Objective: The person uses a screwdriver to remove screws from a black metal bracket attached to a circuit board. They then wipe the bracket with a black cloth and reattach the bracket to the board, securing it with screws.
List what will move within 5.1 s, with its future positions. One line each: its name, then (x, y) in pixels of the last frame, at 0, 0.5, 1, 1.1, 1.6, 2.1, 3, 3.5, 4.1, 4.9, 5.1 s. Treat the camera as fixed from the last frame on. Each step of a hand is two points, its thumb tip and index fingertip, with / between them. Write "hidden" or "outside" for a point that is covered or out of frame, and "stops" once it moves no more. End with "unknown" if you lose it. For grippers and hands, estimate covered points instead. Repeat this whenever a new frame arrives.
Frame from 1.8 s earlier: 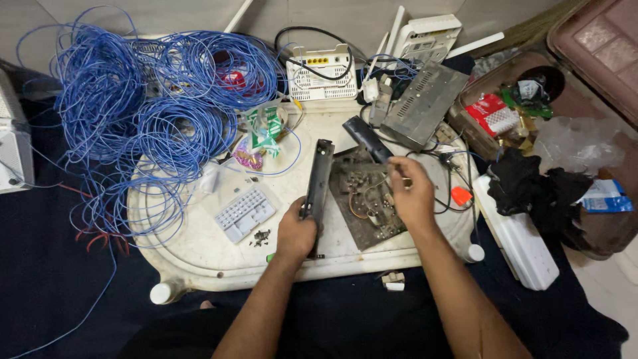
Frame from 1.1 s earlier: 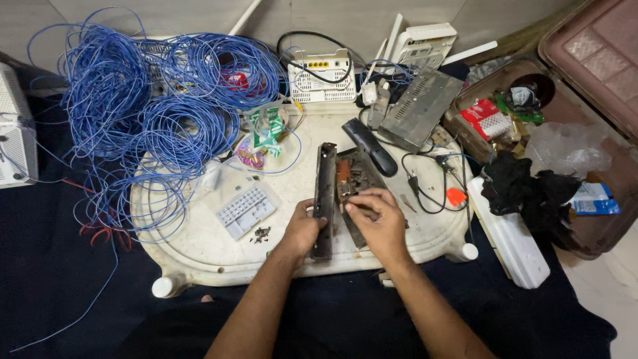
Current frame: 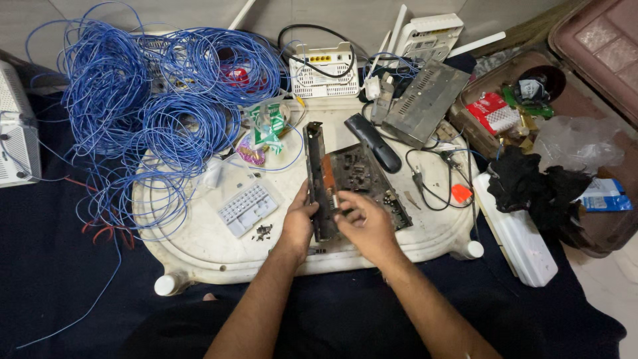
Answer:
long black front panel bracket: (318, 182) (332, 187) (331, 191) (332, 191) (338, 197) (336, 191) (334, 192) (335, 189) (341, 192) (341, 189) (346, 191)
narrow orange and green circuit board: (330, 181) (337, 192) (352, 189) (356, 186) (352, 192) (338, 205) (333, 202) (329, 203) (332, 213) (332, 208) (335, 207)
left hand: (316, 206)/(312, 179) (321, 211)/(327, 183) (320, 212)/(326, 184) (319, 212)/(327, 187) (322, 201)/(338, 190) (327, 204)/(333, 190) (331, 211)/(327, 188) (324, 210)/(327, 188) (326, 217)/(331, 194) (325, 226)/(324, 194) (327, 229)/(324, 197)
right hand: (338, 221)/(341, 195) (337, 215)/(341, 190) (356, 206)/(353, 185) (362, 205)/(360, 184) (368, 193)/(374, 183) (351, 209)/(347, 199) (346, 211)/(339, 204) (334, 214)/(335, 202) (353, 200)/(372, 192) (367, 189)/(374, 184) (367, 190)/(376, 186)

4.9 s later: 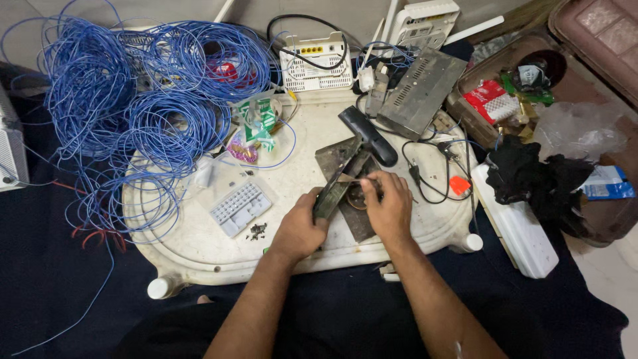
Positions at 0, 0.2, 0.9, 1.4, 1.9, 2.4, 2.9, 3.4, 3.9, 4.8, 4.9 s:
long black front panel bracket: (337, 182) (342, 184) (338, 189) (340, 181) (353, 173) (342, 169) (328, 177) (324, 181) (310, 180) stops
narrow orange and green circuit board: (328, 202) (331, 201) (329, 207) (330, 203) (343, 198) (332, 191) (320, 193) (320, 197) (309, 197) (314, 204) (313, 205)
left hand: (320, 221)/(319, 189) (323, 224)/(319, 192) (322, 220)/(315, 187) (324, 219)/(325, 186) (328, 213)/(334, 204) (319, 208)/(319, 195) (305, 206)/(301, 197) (314, 216)/(303, 202) (309, 223)/(296, 216) (313, 230)/(299, 203) (314, 228)/(298, 200)
right hand: (363, 183)/(371, 177) (364, 183)/(373, 179) (362, 183)/(380, 176) (329, 202)/(327, 202) (344, 195)/(345, 192) (340, 194)/(336, 193) (334, 219)/(333, 214) (383, 197)/(392, 191) (372, 210)/(384, 211) (346, 198)/(353, 181) (335, 207)/(345, 181)

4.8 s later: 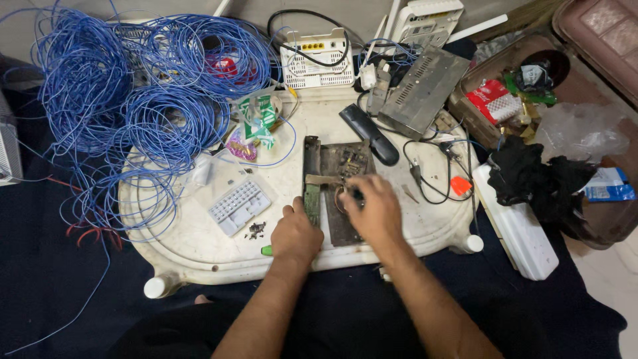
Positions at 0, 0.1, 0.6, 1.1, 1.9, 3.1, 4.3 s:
long black front panel bracket: (311, 182) (311, 183) (308, 186) (295, 185) stops
narrow orange and green circuit board: (312, 202) (312, 203) (319, 203) (333, 203) (388, 179) (407, 170) (407, 170)
dusty metal chassis tray: (351, 191) (351, 191) (351, 191) (351, 191) (351, 191) (380, 183) (373, 184)
small dark circuit board: (352, 163) (352, 163) (352, 163) (352, 163) (352, 163) (363, 172) (341, 209)
left hand: (311, 228)/(297, 201) (312, 227)/(296, 198) (320, 223)/(307, 204) (335, 214)/(327, 188) (324, 233)/(324, 224) (331, 225)/(339, 215) (334, 229)/(336, 209)
right hand: (345, 196)/(352, 179) (334, 205)/(344, 179) (357, 188)/(358, 178) (338, 195)/(357, 179) (390, 176)/(400, 170) (355, 201)/(358, 179) (365, 215)/(359, 205)

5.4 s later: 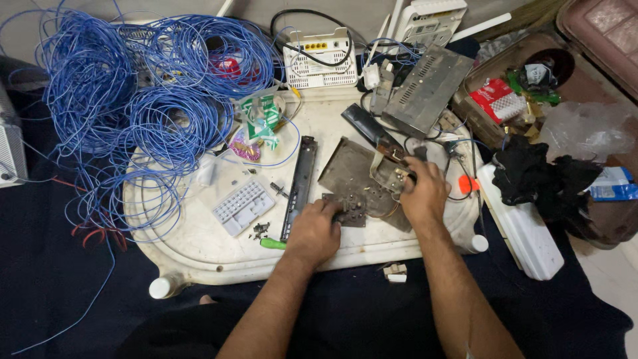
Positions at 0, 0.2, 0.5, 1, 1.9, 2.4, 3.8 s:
narrow orange and green circuit board: (407, 165) (391, 155) (391, 158) (339, 167) (342, 176) (329, 204) (333, 232)
dusty metal chassis tray: (371, 182) (363, 186) (354, 184) stops
small dark circuit board: (345, 209) (346, 212) (342, 215) (340, 225) (340, 224) stops
left hand: (338, 225)/(338, 206) (335, 217)/(315, 180) (318, 209)/(285, 170) (307, 205)/(300, 177) (298, 206)/(295, 173) (303, 208)/(293, 171) (290, 205)/(278, 182)
right hand: (406, 183)/(407, 160) (400, 179)/(400, 157) (391, 176)/(390, 163) (405, 166)/(418, 151) (403, 166)/(417, 155) (410, 166)/(422, 158) (404, 162)/(409, 155)

